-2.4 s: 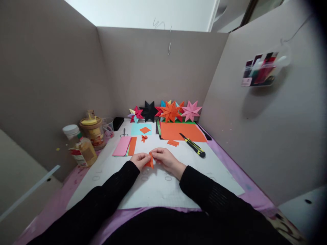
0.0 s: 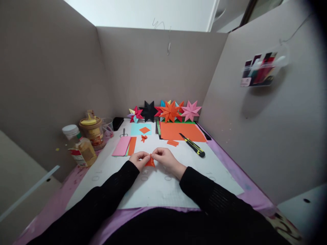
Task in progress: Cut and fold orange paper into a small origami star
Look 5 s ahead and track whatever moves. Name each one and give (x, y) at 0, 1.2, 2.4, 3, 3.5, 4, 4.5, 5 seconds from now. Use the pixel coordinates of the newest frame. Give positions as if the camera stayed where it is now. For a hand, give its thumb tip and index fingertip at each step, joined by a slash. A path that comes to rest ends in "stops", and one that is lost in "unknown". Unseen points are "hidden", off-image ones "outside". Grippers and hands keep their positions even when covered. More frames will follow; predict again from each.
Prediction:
left hand: (151, 156)/(151, 158) (151, 157)/(151, 160) (153, 160)/(150, 165) (154, 165)/(152, 164) (153, 158)/(149, 163) stops

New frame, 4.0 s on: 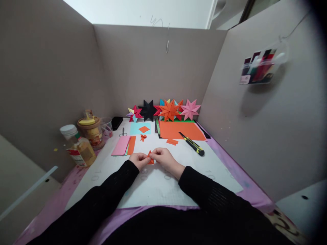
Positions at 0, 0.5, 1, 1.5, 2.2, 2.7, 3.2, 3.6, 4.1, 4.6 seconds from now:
small folded orange paper: (150, 159) (151, 161) (150, 159) (148, 155) (147, 154) (147, 148) stops
left hand: (152, 158)/(149, 162) (152, 160)/(149, 164) (151, 158)/(147, 163) (149, 155)/(147, 158) (144, 151)/(144, 151) (148, 152)/(146, 156) (149, 153)/(148, 155) (149, 154)/(148, 155) stops

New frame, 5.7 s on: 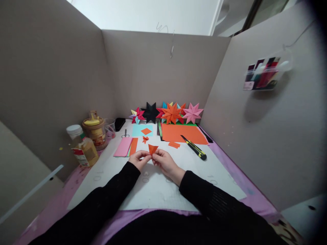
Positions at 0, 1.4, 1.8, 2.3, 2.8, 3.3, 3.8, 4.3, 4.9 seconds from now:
left hand: (150, 156)/(149, 155) (153, 159)/(148, 156) (153, 159)/(148, 157) (153, 158)/(148, 156) (154, 159)/(150, 156) (154, 158)/(153, 161) stops

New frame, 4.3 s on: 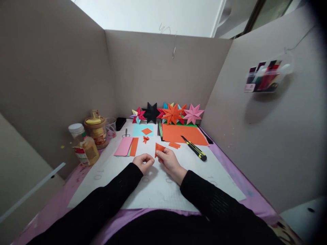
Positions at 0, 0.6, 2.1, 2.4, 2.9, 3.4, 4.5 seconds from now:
small folded orange paper: (159, 149) (157, 151) (148, 150) (148, 153) (147, 154) (149, 151) (149, 151)
left hand: (154, 160)/(153, 162) (153, 159)/(152, 162) (150, 153)/(147, 156) (152, 155)/(149, 155) (152, 156)/(148, 156) (151, 153)/(148, 156) (153, 155)/(149, 157)
right hand: (157, 151)/(159, 155) (154, 155)/(157, 158) (155, 153)/(153, 154) (152, 161)/(153, 157) (151, 162)/(153, 159) (155, 155)/(155, 155) (154, 155)/(156, 152)

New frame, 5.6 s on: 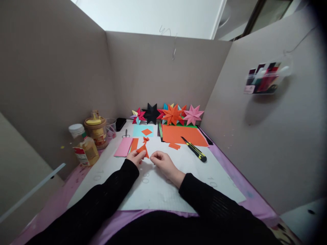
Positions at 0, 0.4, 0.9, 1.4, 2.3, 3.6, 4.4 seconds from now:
small folded orange paper: (144, 151) (148, 152) (147, 152) (150, 158) (155, 151) (152, 160) (153, 154)
left hand: (146, 150)/(144, 155) (148, 152)/(145, 157) (151, 154)/(146, 160) (152, 159)/(146, 164) (152, 156)/(149, 159) (150, 155)/(147, 154) (151, 158)/(150, 156)
right hand: (152, 159)/(152, 160) (152, 158)/(155, 161) (152, 158)/(154, 161) (155, 152)/(157, 156) (153, 154)/(156, 156) (158, 159)/(153, 158) (155, 156)/(153, 155)

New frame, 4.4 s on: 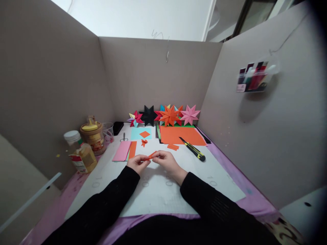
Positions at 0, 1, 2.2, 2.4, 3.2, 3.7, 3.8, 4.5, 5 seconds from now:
right hand: (153, 159)/(152, 158) (155, 156)/(159, 154) (153, 161)/(157, 155) (153, 160)/(157, 155) (152, 162)/(156, 156) stops

